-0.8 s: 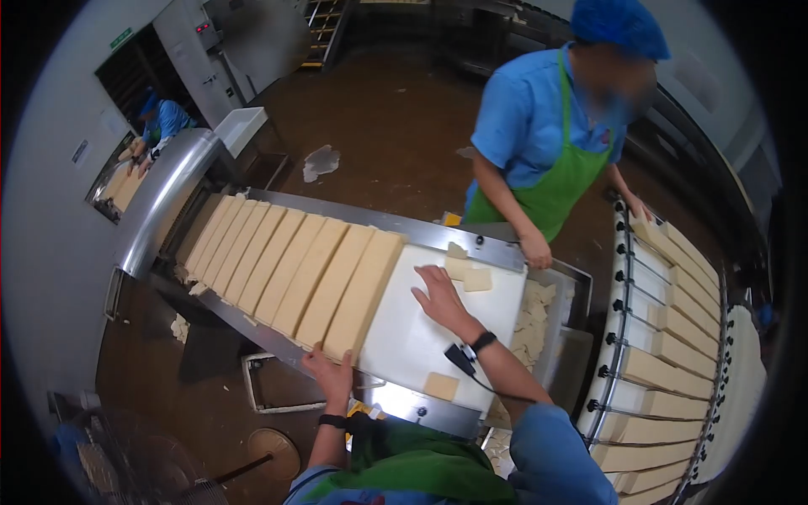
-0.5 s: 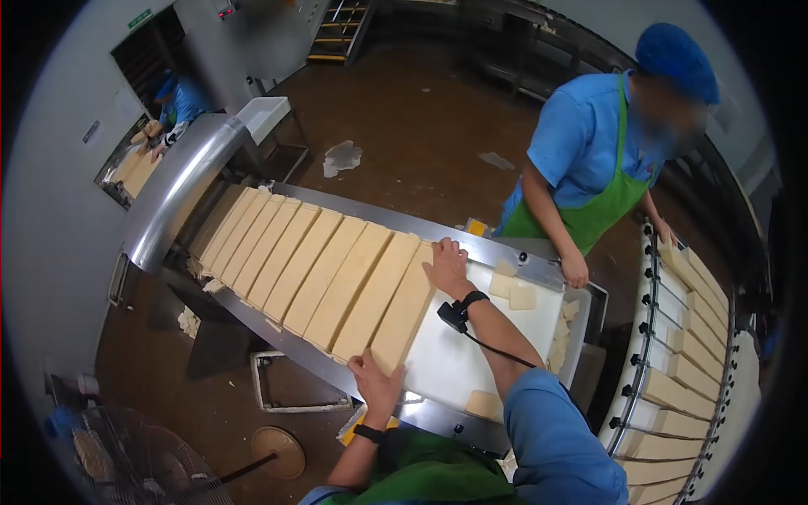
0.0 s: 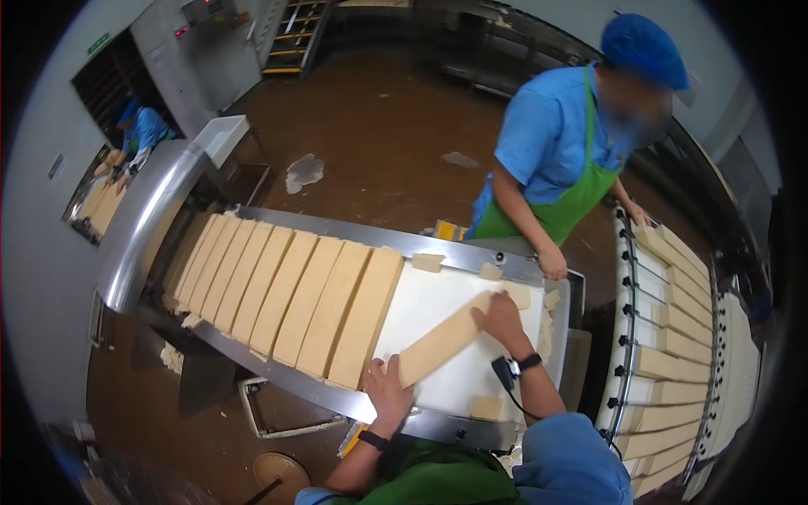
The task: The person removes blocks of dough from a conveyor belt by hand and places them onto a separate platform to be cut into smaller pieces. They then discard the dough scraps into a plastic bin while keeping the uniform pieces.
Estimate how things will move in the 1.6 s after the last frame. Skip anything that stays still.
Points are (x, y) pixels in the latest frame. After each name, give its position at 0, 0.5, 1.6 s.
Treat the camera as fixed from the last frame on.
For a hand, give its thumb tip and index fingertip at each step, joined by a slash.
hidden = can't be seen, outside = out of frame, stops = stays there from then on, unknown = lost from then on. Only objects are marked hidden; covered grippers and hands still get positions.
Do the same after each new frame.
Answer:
long rectangular dough block: (444, 338) (483, 372) (623, 480)
left hand: (410, 386)/(396, 355) (424, 391)/(421, 362) (606, 484)/(618, 463)
right hand: (471, 311)/(487, 303) (512, 360)/(533, 351) (639, 459)/(641, 464)

